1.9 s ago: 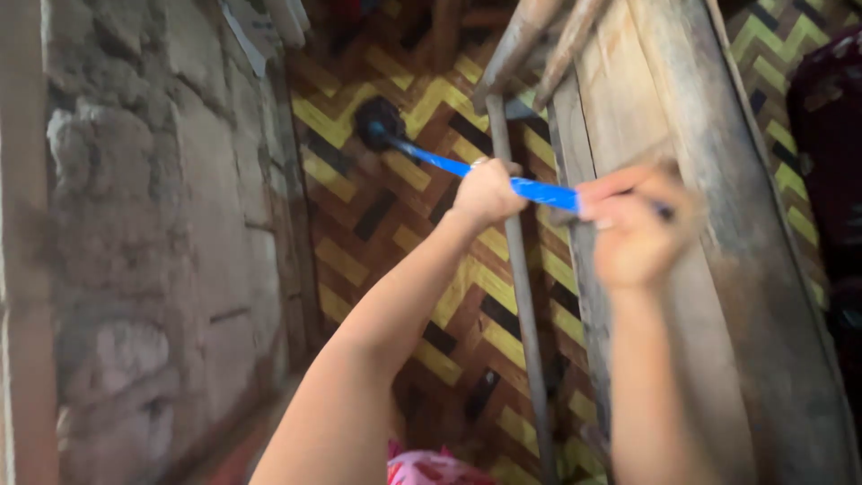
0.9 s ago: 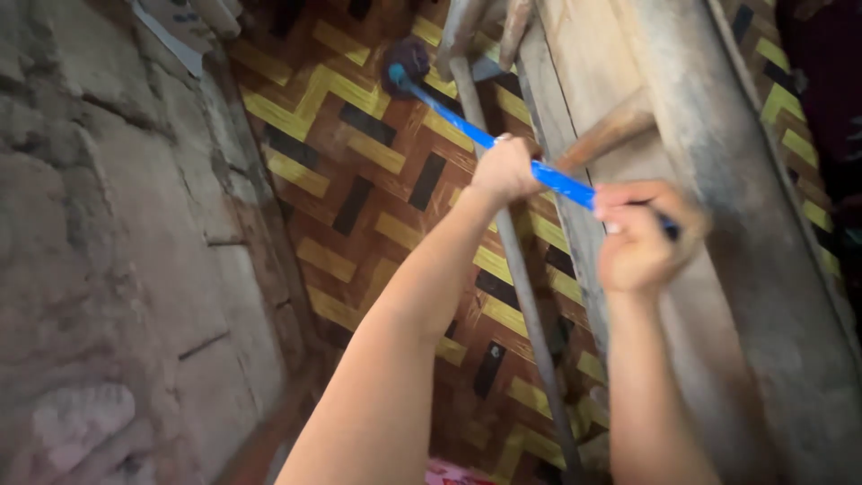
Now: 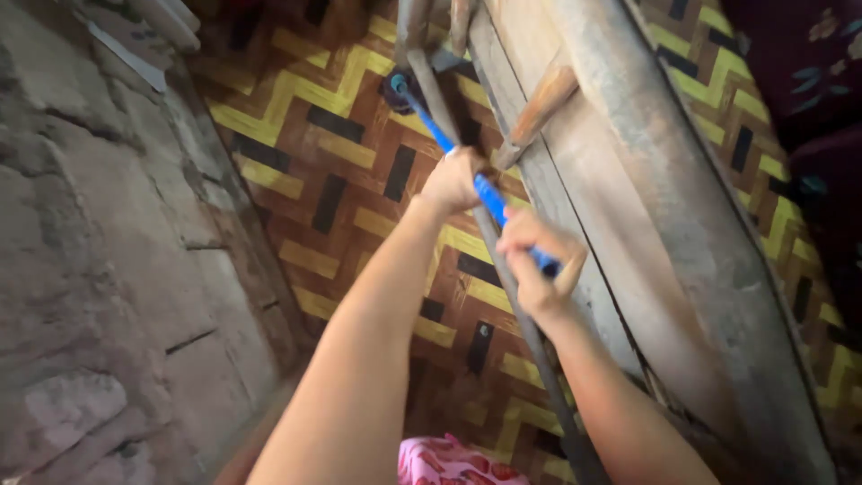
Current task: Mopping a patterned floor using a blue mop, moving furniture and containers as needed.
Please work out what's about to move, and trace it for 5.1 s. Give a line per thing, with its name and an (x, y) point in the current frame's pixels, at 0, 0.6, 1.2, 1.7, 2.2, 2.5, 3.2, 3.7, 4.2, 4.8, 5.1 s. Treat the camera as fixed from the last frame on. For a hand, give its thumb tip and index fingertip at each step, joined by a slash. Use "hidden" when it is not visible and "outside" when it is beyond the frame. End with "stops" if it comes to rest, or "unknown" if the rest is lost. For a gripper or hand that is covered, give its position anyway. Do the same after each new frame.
blue-handled mop: (483, 189) (505, 169) (515, 165) (503, 173) (508, 212) (563, 182) (556, 191) (552, 196) (542, 196) (582, 187) (521, 221)
left hand: (497, 188)/(487, 180) (522, 185)/(512, 169) (523, 171)/(538, 139) (507, 178)/(518, 157) (519, 211)/(521, 203) (562, 191)/(568, 181) (554, 192)/(561, 184) (552, 200)/(555, 193) (545, 198)/(546, 193) (570, 189)/(578, 183) (519, 220)/(526, 212)
right hand: (524, 246)/(515, 244) (565, 106)/(555, 121) (642, 115)/(620, 112) (583, 168)/(576, 166) (577, 229)/(574, 228) (667, 163)/(655, 169) (683, 190)/(659, 183) (649, 203)/(631, 197) (623, 202)/(616, 204) (725, 195)/(714, 193) (619, 263)/(611, 258)

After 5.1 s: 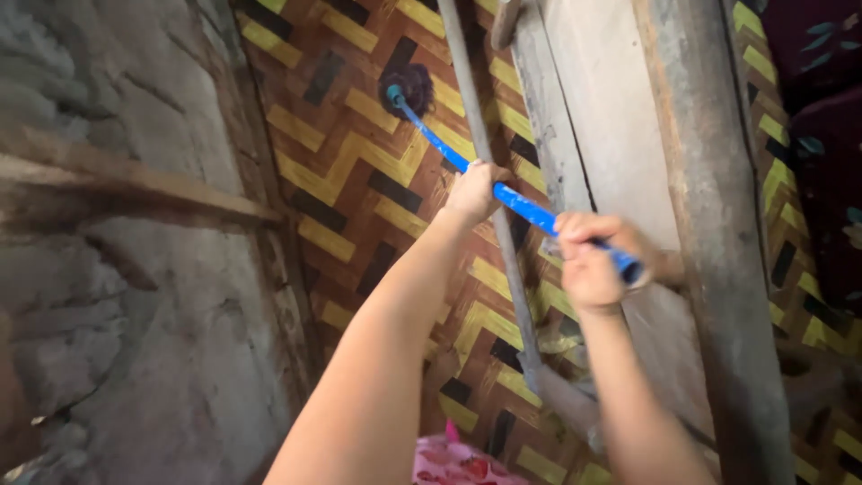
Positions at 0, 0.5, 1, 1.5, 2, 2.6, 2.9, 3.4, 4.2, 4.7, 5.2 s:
blue-handled mop: (506, 195) (492, 190) (455, 154) (429, 147) (498, 185) (431, 201) (427, 206) (425, 230) (402, 201) (386, 208) (369, 167)
left hand: (506, 197)/(514, 190) (497, 193)/(497, 185) (449, 158)/(456, 156) (433, 159)/(441, 150) (492, 190)/(495, 186) (450, 195)/(452, 188) (451, 206)/(449, 194) (447, 219)/(441, 214) (410, 198)/(413, 190) (411, 192)/(408, 190) (395, 164)/(395, 160)
right hand: (589, 249)/(583, 243) (634, 225)/(617, 214) (541, 218)/(542, 203) (500, 162)/(487, 165) unknown

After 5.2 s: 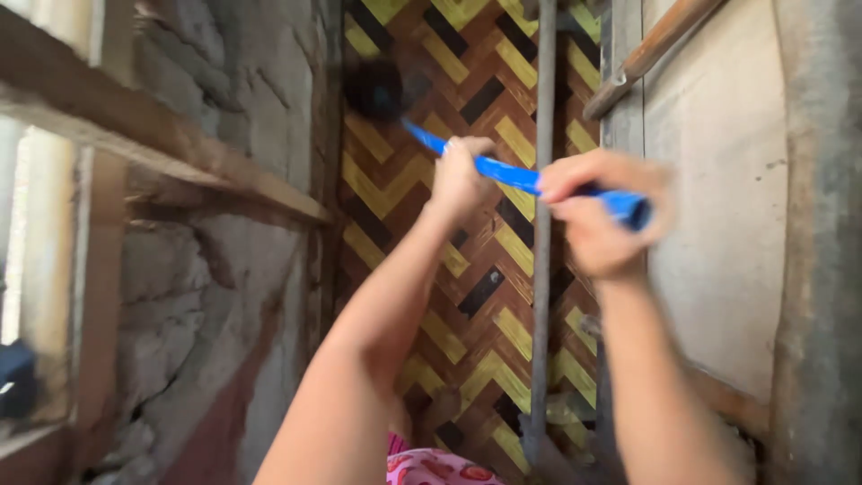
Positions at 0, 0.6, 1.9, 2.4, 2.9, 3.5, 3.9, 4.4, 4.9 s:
blue-handled mop: (492, 168) (582, 215) (566, 171) (565, 197) (489, 165) (599, 174) (518, 166) (677, 250) (691, 252)
left hand: (497, 170)/(498, 166) (573, 205)/(578, 193) (551, 171)/(553, 167) (548, 194)/(550, 191) (492, 173)/(491, 164) (589, 176)/(590, 170) (515, 167)/(519, 170) (665, 255)/(659, 249) (671, 241)/(690, 232)
right hand: (573, 194)/(561, 195) (796, 244)/(774, 236) (680, 211)/(672, 205) (682, 208)/(662, 209) (530, 209)/(520, 211) (777, 201)/(761, 194) (543, 214)/(541, 214) outside outside/(847, 330)

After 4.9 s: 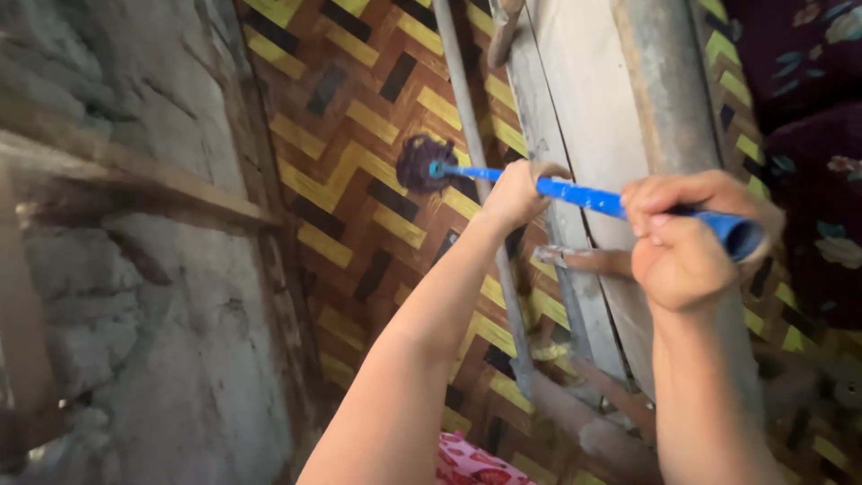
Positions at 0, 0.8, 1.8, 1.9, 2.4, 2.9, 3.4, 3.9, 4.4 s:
blue-handled mop: (554, 189) (492, 132) (565, 169) (567, 174) (571, 207) (501, 174) (559, 209) (496, 187) (563, 176)
left hand: (553, 185)/(567, 173) (484, 144)/(492, 141) (566, 190)/(558, 188) (566, 192)/(557, 195) (571, 216)/(567, 212) (502, 183)/(500, 176) (552, 223)/(550, 226) (496, 203)/(494, 195) (563, 192)/(553, 195)
right hand: (672, 223)/(653, 216) (517, 166)/(511, 164) (700, 108)/(674, 114) (701, 123)/(679, 133) (713, 245)/(708, 222) (550, 205)/(547, 202) (695, 214)/(669, 207) (528, 220)/(524, 220) (714, 121)/(702, 128)

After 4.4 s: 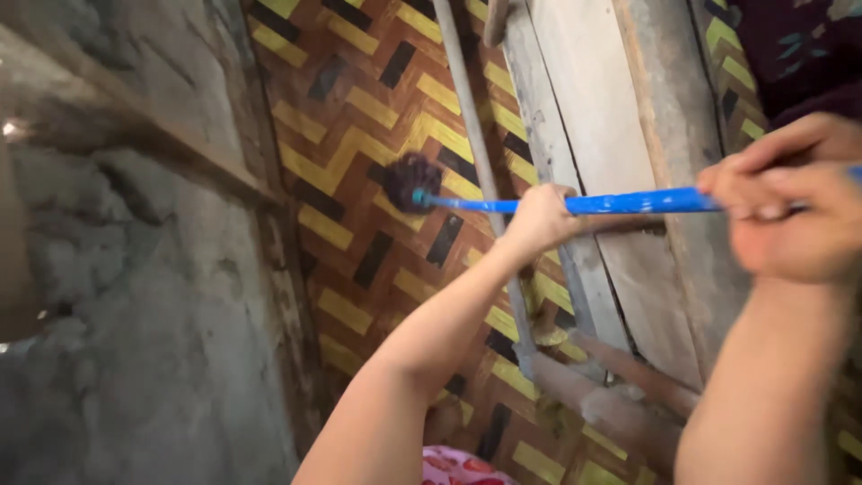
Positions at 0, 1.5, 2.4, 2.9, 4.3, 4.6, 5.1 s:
blue-handled mop: (582, 205) (557, 200) (570, 220) (532, 182) (563, 191) (559, 167) (582, 213)
left hand: (581, 211)/(570, 210) (560, 206)/(552, 201) (573, 223)/(562, 225) (536, 188)/(525, 179) (562, 190)/(549, 189) (556, 175)/(547, 161) (587, 217)/(568, 220)
right hand: (760, 182)/(745, 189) (658, 235)/(641, 222) (696, 238)/(673, 237) (602, 226)/(595, 217) (658, 243)/(646, 232) (645, 206)/(636, 197) (758, 242)/(726, 227)

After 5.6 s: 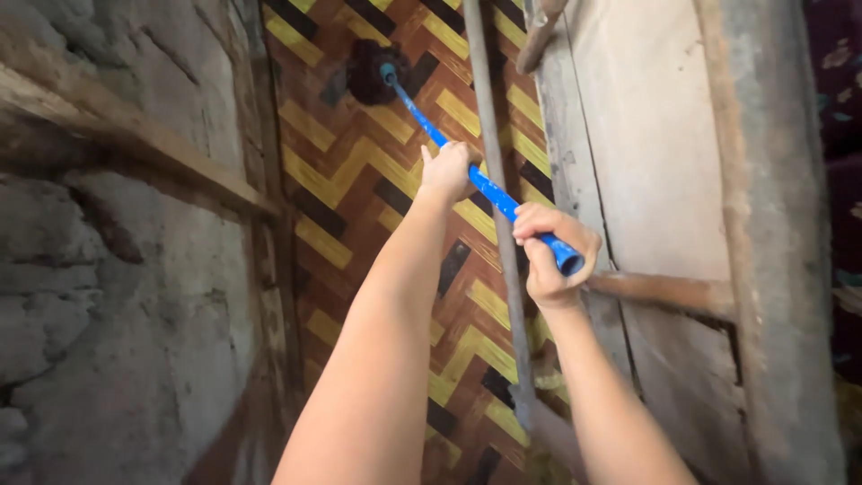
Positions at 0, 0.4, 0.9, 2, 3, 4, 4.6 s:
blue-handled mop: (480, 181) (492, 182) (485, 301) (372, 264) (428, 409) (382, 304) (424, 456)
left hand: (475, 181)/(476, 172) (496, 179)/(492, 176) (488, 254)/(481, 262) (399, 226)/(391, 230) (450, 331)/(447, 334) (415, 254)/(401, 258) (456, 340)/(436, 350)
right hand: (535, 240)/(525, 237) (608, 195)/(588, 191) (651, 370)/(633, 382) (399, 400)/(384, 397) outside (411, 440)/(396, 431) outside

